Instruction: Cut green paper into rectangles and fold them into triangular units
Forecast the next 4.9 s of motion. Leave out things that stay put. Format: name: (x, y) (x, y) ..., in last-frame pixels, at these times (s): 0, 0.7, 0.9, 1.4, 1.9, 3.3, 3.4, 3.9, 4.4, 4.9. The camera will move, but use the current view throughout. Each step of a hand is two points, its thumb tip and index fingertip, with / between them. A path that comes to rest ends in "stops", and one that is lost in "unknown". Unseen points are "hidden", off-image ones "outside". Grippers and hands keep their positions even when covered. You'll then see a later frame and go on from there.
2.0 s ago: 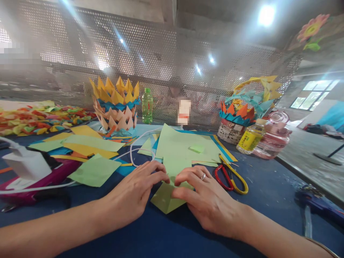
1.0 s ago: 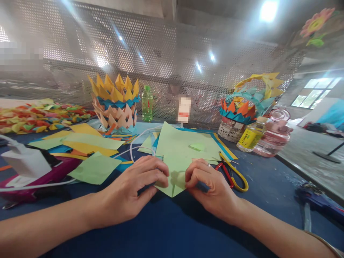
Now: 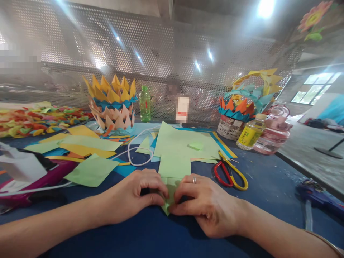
left hand: (164, 197)/(166, 204) (152, 207)/(166, 218) (157, 217)/(169, 223) (159, 225)/(174, 217) (159, 218)/(166, 221) (161, 197)/(159, 201) (161, 197)/(159, 200) (161, 195)/(160, 201) (151, 207)/(158, 223) (158, 221)/(168, 217)
right hand: (191, 206)/(170, 217) (189, 207)/(170, 217) (189, 203)/(171, 213) (172, 198)/(170, 197) (168, 201)/(172, 197) (171, 196)/(175, 199) stops

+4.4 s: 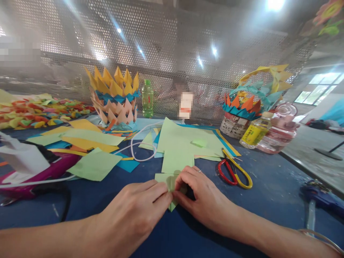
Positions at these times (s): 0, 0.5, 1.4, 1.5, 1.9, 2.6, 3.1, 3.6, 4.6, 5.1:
left hand: (157, 203)/(163, 218) (166, 218)/(173, 213) (170, 238)/(171, 219) (171, 237)/(171, 219) (165, 237)/(173, 216) (168, 239)/(175, 213) (172, 236)/(175, 212) (172, 238)/(175, 211) (173, 235)/(172, 211) (170, 240)/(174, 211)
right hand: (176, 192)/(180, 194) (176, 191)/(180, 194) (181, 183)/(180, 185) (182, 185)/(176, 190) (185, 198)/(170, 202) (177, 191)/(176, 193) (172, 189)/(177, 193) (172, 189)/(176, 192) (182, 182)/(181, 182) (177, 186)/(180, 179)

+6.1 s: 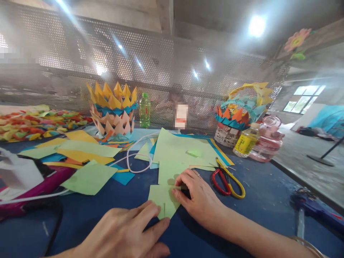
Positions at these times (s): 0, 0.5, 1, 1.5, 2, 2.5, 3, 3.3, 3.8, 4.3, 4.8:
light green folded paper piece: (164, 200) (167, 208) (160, 196) (166, 213) (167, 213) (167, 196) (166, 206) (168, 208) (169, 206) (170, 207) (169, 209)
left hand: (162, 242)/(167, 226) (160, 194)/(166, 176) (164, 194)/(164, 174) (165, 200)/(166, 185) (169, 202)/(168, 184) (166, 189)/(162, 177) (157, 194)/(164, 189) (157, 206)/(168, 209) (155, 219)/(167, 222) (157, 205)/(160, 222) (161, 212)/(158, 215)
right hand: (176, 190)/(177, 191) (176, 188)/(172, 194) (174, 193)/(173, 172) (177, 190)/(173, 177) (177, 187)/(174, 175) (188, 199)/(176, 187) (179, 193)/(176, 202) (181, 206)/(169, 205) (180, 211)/(180, 220) (185, 217)/(182, 221) (183, 220)/(179, 224)

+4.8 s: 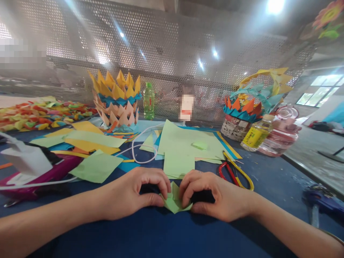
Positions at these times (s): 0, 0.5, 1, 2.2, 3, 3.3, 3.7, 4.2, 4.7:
left hand: (167, 202)/(164, 205) (171, 199)/(169, 209) (169, 200)/(169, 210) (163, 229)/(171, 227) (173, 241)/(180, 226) (175, 242)/(175, 229) (169, 233)/(175, 222) (174, 243)/(179, 226) (166, 201)/(171, 203)
right hand: (190, 211)/(186, 215) (175, 202)/(181, 206) (174, 205)/(179, 207) (175, 205)/(180, 204) (171, 204)/(181, 206) (174, 202)/(181, 204) (175, 203)/(183, 203) stops

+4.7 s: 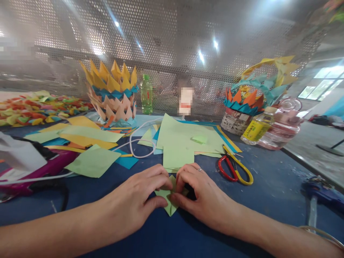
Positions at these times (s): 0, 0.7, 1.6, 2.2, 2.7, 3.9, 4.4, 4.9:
left hand: (165, 195)/(169, 197) (162, 197)/(164, 198) (166, 191)/(166, 199) (156, 202)/(167, 216) (162, 227)/(182, 218) (177, 250)/(175, 218) (171, 251)/(176, 221) (175, 241)/(170, 220)
right hand: (175, 196)/(183, 196) (174, 195)/(183, 197) (177, 193)/(180, 196) (176, 193)/(181, 195) (178, 194)/(181, 196) (187, 194)/(166, 205) (186, 193)/(166, 202) (185, 197)/(166, 204)

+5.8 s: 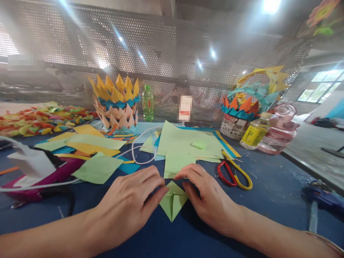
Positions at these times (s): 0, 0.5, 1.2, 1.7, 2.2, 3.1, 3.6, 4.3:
left hand: (164, 187)/(161, 193) (164, 199)/(170, 202) (162, 203)/(173, 208) (166, 206)/(173, 214) (162, 211)/(171, 214) (150, 207)/(165, 218) (153, 217)/(168, 221) (149, 211)/(161, 226)
right hand: (187, 184)/(176, 184) (186, 204)/(181, 205) (184, 201)/(179, 205) (185, 203)/(175, 206) (187, 204)/(179, 211) (193, 205)/(178, 213) (186, 209)/(175, 211) (193, 195)/(173, 195)

